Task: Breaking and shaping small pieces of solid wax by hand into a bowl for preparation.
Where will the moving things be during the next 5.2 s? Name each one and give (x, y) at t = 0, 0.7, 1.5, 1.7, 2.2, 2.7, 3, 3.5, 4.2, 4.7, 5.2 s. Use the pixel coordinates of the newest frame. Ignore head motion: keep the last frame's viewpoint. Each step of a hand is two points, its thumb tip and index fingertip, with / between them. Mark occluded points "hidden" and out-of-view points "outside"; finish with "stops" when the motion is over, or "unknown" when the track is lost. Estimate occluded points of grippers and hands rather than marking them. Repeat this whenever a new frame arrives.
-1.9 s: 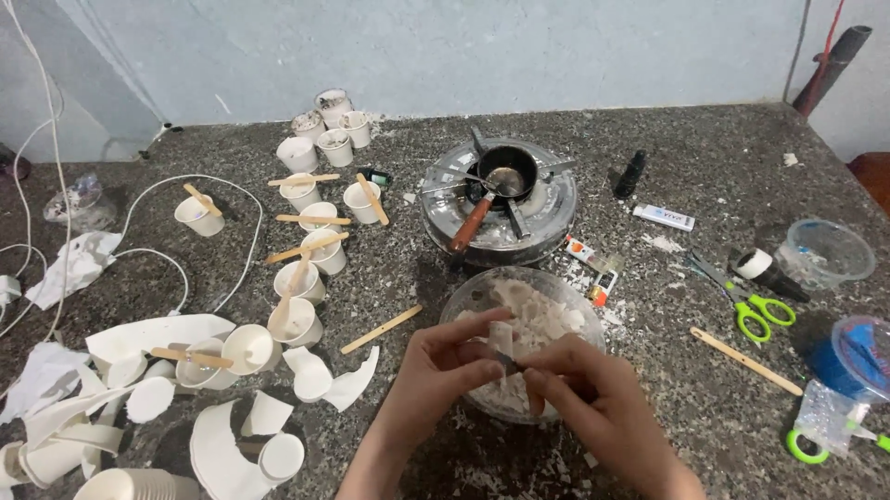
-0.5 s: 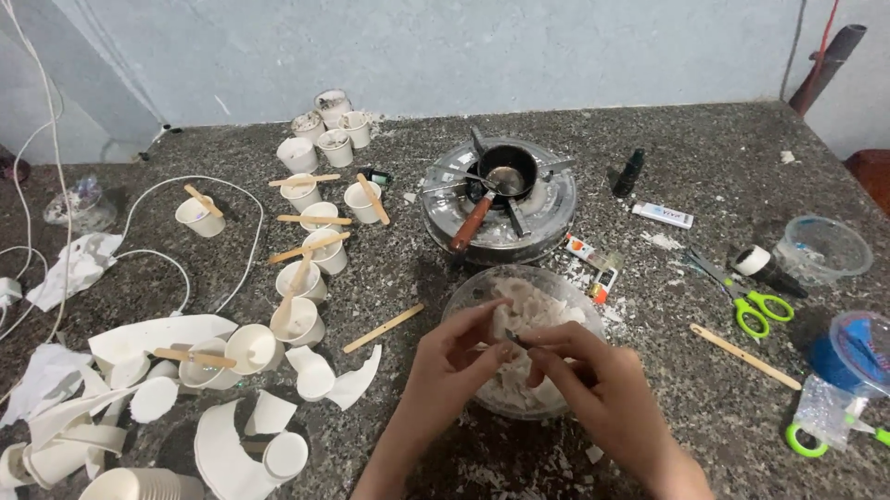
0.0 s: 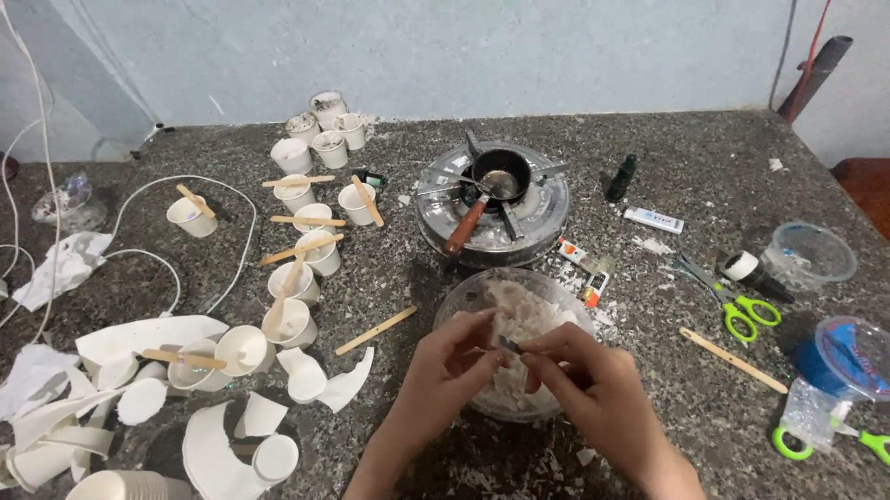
left hand: (502, 353)/(504, 312) (507, 360)/(513, 333) (499, 352)/(503, 307) (500, 354)/(508, 315) (505, 360)/(508, 323) (510, 361)/(510, 320) (510, 361)/(511, 319) (499, 349)/(493, 307) (507, 363)/(507, 318) stops
right hand: (528, 363)/(523, 363) (535, 352)/(529, 342) (528, 362)/(517, 351) (527, 365)/(519, 358) (532, 356)/(524, 354) (529, 354)/(524, 348) (533, 350)/(526, 349) (533, 359)/(527, 346) (535, 362)/(525, 350) (530, 372)/(516, 360) (532, 361)/(522, 351)

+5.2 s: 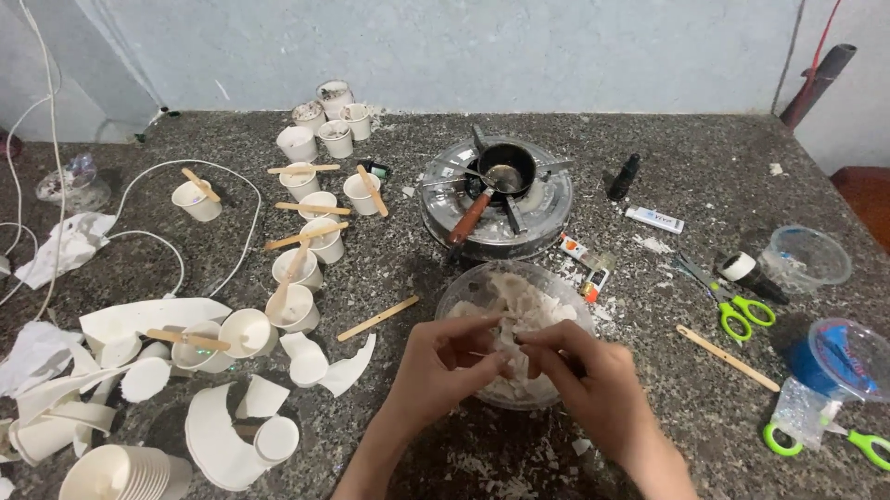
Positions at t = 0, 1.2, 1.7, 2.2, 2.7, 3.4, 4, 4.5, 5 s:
thin metal blade: (519, 340) (518, 352) (519, 342) (535, 334) (507, 337) (506, 336) (507, 336) (555, 335) (552, 326)
left hand: (509, 356)/(509, 311) (498, 354)/(506, 310) (508, 357)/(508, 314) (502, 340)/(511, 311) (500, 336)/(494, 307) (496, 337)/(492, 310) (493, 338)/(486, 334) (504, 342)/(504, 319) (509, 340)/(517, 325)
right hand: (531, 353)/(522, 344) (532, 364)/(519, 352) (536, 354)/(522, 343) (547, 339)/(532, 338) (531, 356)/(518, 343) (526, 355)/(517, 339) (523, 358)/(512, 346) (535, 343)/(535, 324) (531, 342)/(526, 321)

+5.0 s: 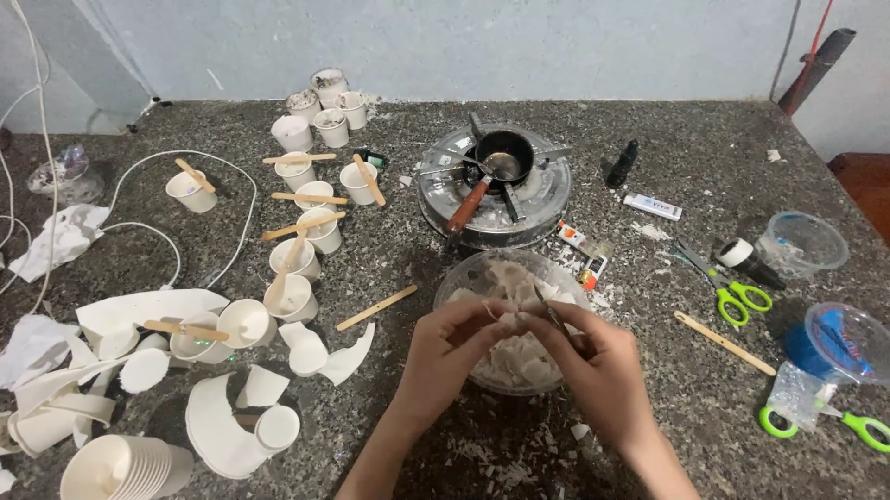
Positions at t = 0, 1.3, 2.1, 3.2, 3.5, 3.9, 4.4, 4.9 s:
small white wax piece: (513, 319) (458, 297) (488, 302) (500, 314) (495, 308) (496, 312) stops
thin metal blade: (551, 311) (563, 301) (524, 319) (512, 318) (505, 324) (507, 325) (506, 325) (512, 319)
left hand: (508, 325)/(516, 310) (466, 307)/(473, 283) (485, 310)/(500, 289) (497, 320)/(517, 304) (492, 312)/(513, 297) (495, 318)/(516, 309) (493, 314)/(512, 297) (498, 320)/(518, 305)
right hand: (530, 327)/(525, 306) (556, 314)/(551, 296) (537, 335)/(520, 304) (524, 336)/(521, 337) (524, 341)/(516, 340) (524, 340)/(515, 340) (524, 343)/(516, 342) (526, 339)/(523, 339)

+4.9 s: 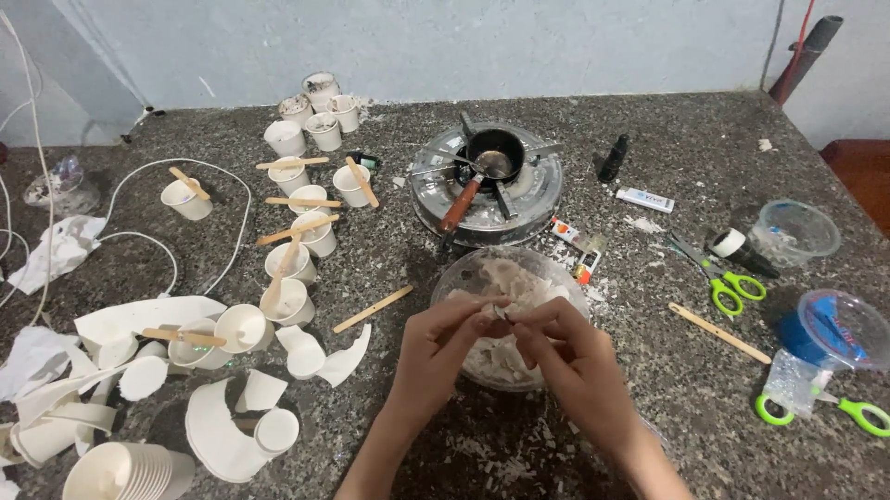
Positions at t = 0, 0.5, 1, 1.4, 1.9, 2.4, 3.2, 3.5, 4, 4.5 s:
thin metal blade: (503, 314) (503, 317) (507, 327) (506, 332) (505, 318) (500, 328) (500, 328) (506, 335) (503, 326) (500, 332)
right hand: (518, 334)/(515, 334) (521, 333)/(516, 338) (516, 339)/(509, 337) (516, 341)/(506, 339) (521, 332)/(510, 330) (517, 342)/(511, 349) (517, 341)/(511, 348) (518, 343)/(512, 352) (518, 341)/(511, 339) (518, 346)/(508, 351)

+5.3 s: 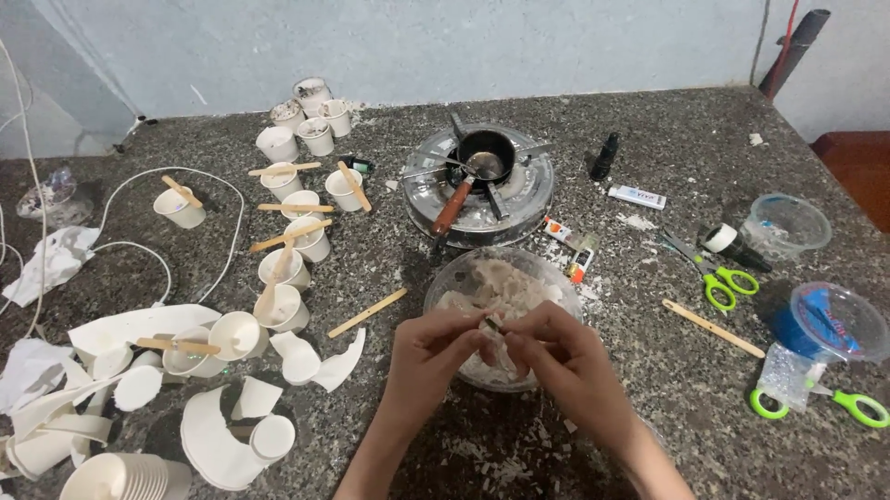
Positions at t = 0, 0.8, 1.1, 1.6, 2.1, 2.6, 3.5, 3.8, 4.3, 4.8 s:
thin metal blade: (495, 326) (491, 337) (491, 336) (513, 330) (495, 330) stops

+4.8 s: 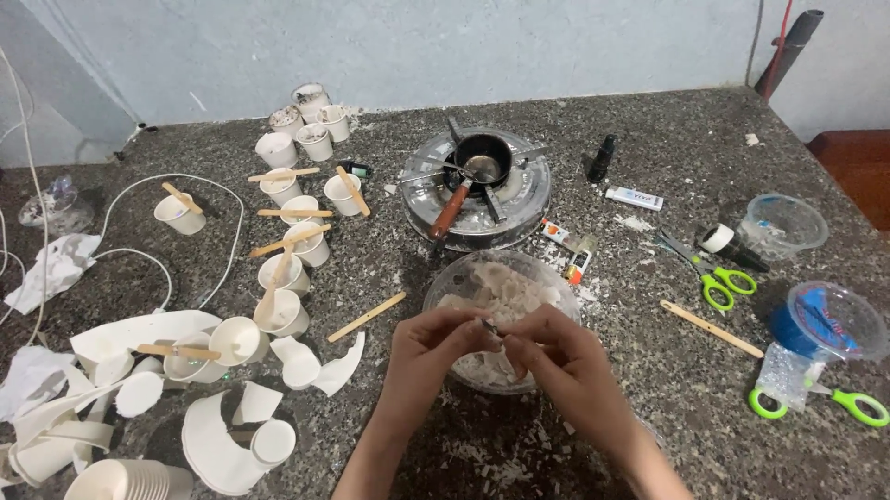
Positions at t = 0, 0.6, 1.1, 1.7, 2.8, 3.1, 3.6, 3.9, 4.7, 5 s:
small white wax piece: (484, 322) (485, 324) (482, 321) (489, 324) (471, 308) (478, 312) (477, 316) stops
left hand: (479, 324)/(491, 317) (481, 329)/(491, 315) (479, 325)/(490, 314) (482, 326)/(492, 315) (475, 317)/(480, 291) (478, 322)/(487, 294) (482, 328)/(484, 307) (480, 330)/(481, 320) (483, 329)/(489, 319) (480, 325)/(489, 315)

